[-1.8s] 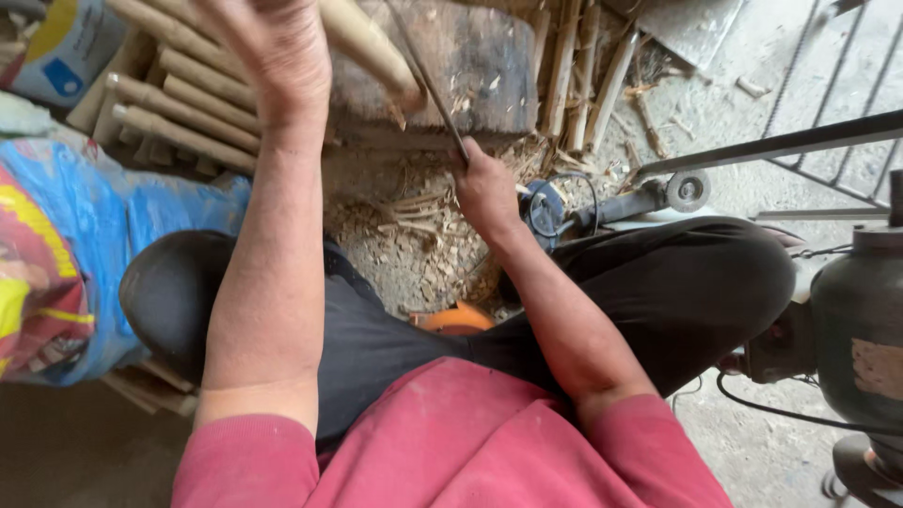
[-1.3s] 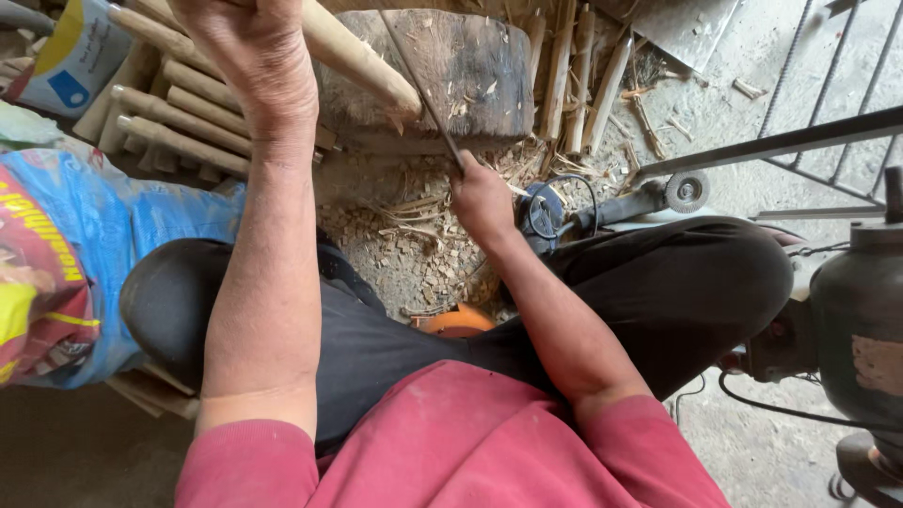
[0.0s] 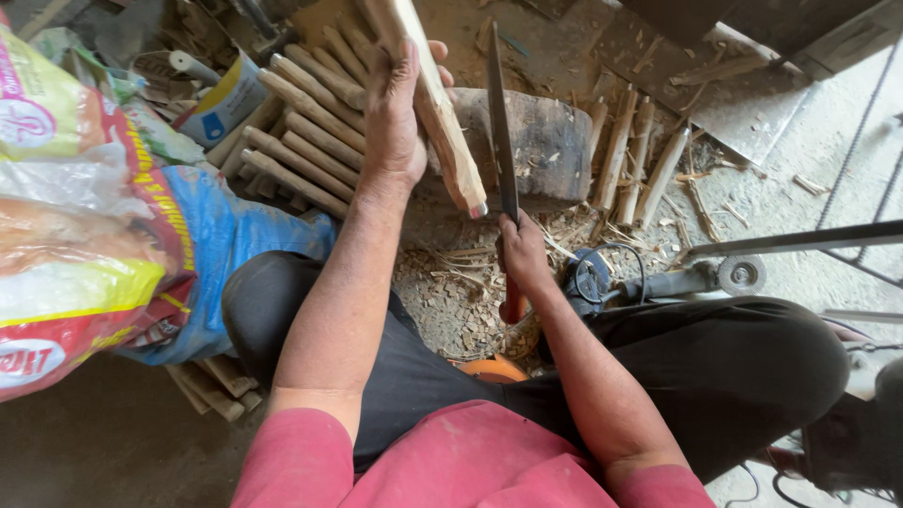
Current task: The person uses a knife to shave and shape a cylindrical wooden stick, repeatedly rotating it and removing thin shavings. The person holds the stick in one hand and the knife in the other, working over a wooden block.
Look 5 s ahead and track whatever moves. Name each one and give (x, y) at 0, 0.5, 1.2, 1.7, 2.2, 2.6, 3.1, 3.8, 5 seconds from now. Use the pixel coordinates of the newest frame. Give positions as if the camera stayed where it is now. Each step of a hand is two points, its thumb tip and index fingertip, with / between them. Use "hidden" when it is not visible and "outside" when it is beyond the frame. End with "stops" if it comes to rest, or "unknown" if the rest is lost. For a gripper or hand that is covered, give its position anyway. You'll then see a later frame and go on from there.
wooden stick with metal ferrule: (430, 102) (418, 89) (418, 90) (403, 122) (431, 100) (442, 110) (441, 92) (429, 101) (463, 156)
large knife with red handle: (505, 172) (505, 163) (493, 171) (484, 190) (514, 166) (509, 184) (504, 178) (499, 183) (471, 178)
left hand: (402, 51)/(420, 42) (416, 53)/(409, 52) (414, 53)/(404, 71) (410, 57)/(402, 78) (428, 60)/(417, 82) (428, 68)/(411, 86) (429, 63)/(403, 57) (419, 78)/(403, 74) (452, 127)/(472, 117)
right hand: (503, 216)/(498, 224) (509, 204)/(504, 207) (498, 197)/(496, 207) (495, 199)/(496, 200) (502, 202)/(501, 212) (501, 209)/(505, 215) (506, 201)/(509, 211) (489, 211)/(487, 224) (498, 241)/(498, 235)

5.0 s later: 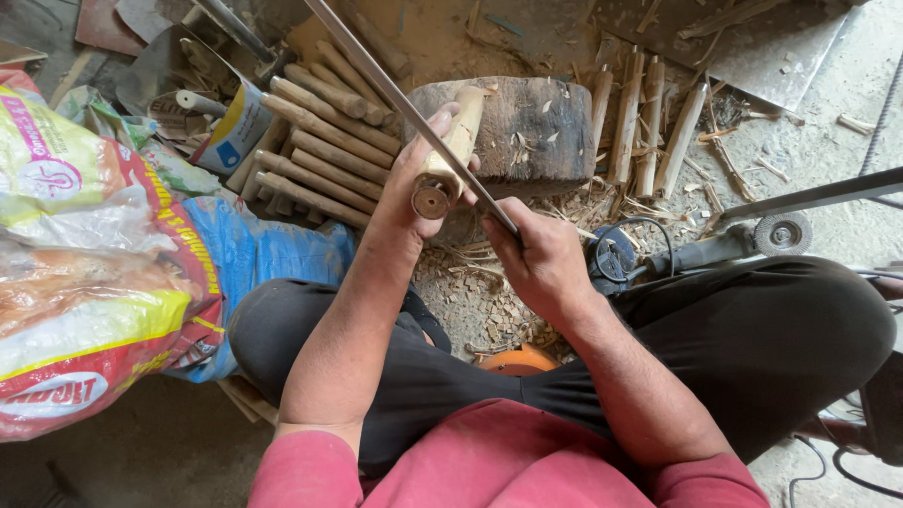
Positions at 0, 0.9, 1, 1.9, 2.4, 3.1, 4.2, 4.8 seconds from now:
wooden stick with metal ferrule: (453, 144) (456, 128) (456, 131) (436, 131) (439, 128) (423, 130) (418, 124) (445, 145)
large knife with red handle: (454, 164) (504, 145) (502, 148) (494, 159) (536, 161) (508, 178) (538, 150) (511, 181)
left hand: (436, 117)/(459, 104) (463, 158)/(433, 98) (462, 156)/(429, 94) (449, 145)/(404, 93) (448, 148)/(402, 91) (419, 138)/(359, 70) (392, 94)/(414, 69) (410, 109)/(437, 83)
right hand: (489, 224)/(488, 218) (510, 216)/(503, 207) (511, 216)/(505, 200) (508, 216)/(512, 215) (518, 220)/(511, 214) (503, 203)/(498, 215) (521, 194)/(523, 199) (498, 206)/(501, 207)

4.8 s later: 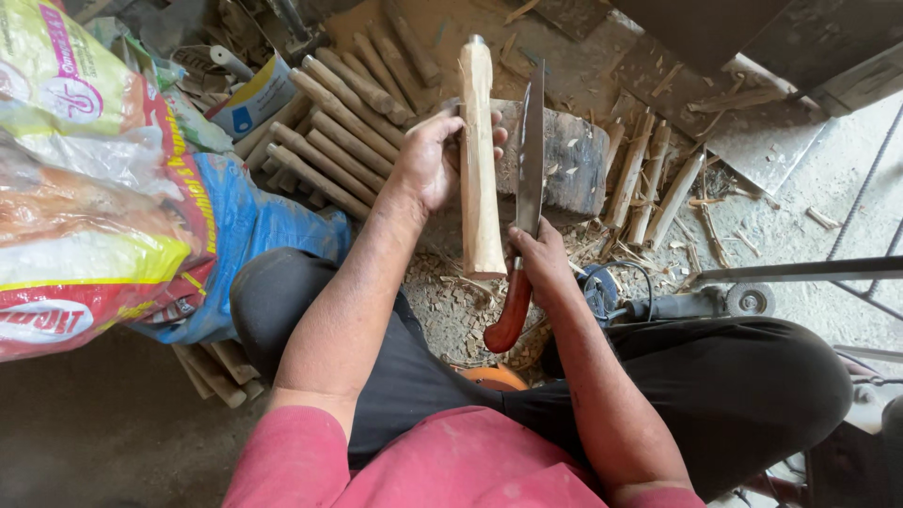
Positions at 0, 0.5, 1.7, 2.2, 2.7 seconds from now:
wooden stick with metal ferrule: (480, 158) (475, 156) (475, 99) (467, 114) hidden
large knife with red handle: (529, 206) (528, 206) (561, 176) (548, 193) (547, 192)
left hand: (455, 117)/(485, 99) (459, 106)/(486, 109) (488, 85)/(466, 33) (463, 69)/(441, 68) unknown
right hand: (513, 228)/(515, 229) (512, 229)/(515, 227) (540, 231)/(532, 241) (538, 225)/(531, 238) (530, 220)/(527, 231)

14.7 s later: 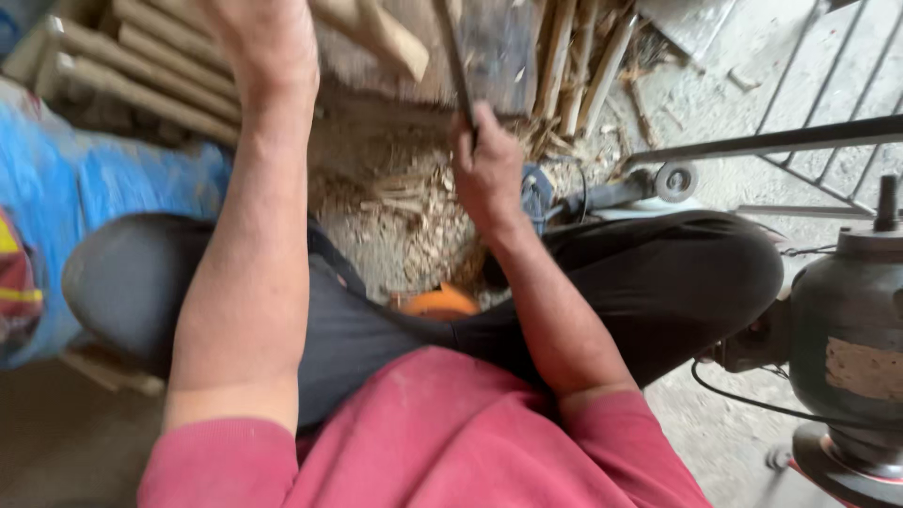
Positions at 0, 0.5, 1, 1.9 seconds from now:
large knife with red handle: (461, 90) (454, 102) (440, 102) (451, 83)
right hand: (465, 126)/(462, 136) (450, 138)/(454, 147) (436, 138)/(435, 152) (445, 146)/(439, 145)

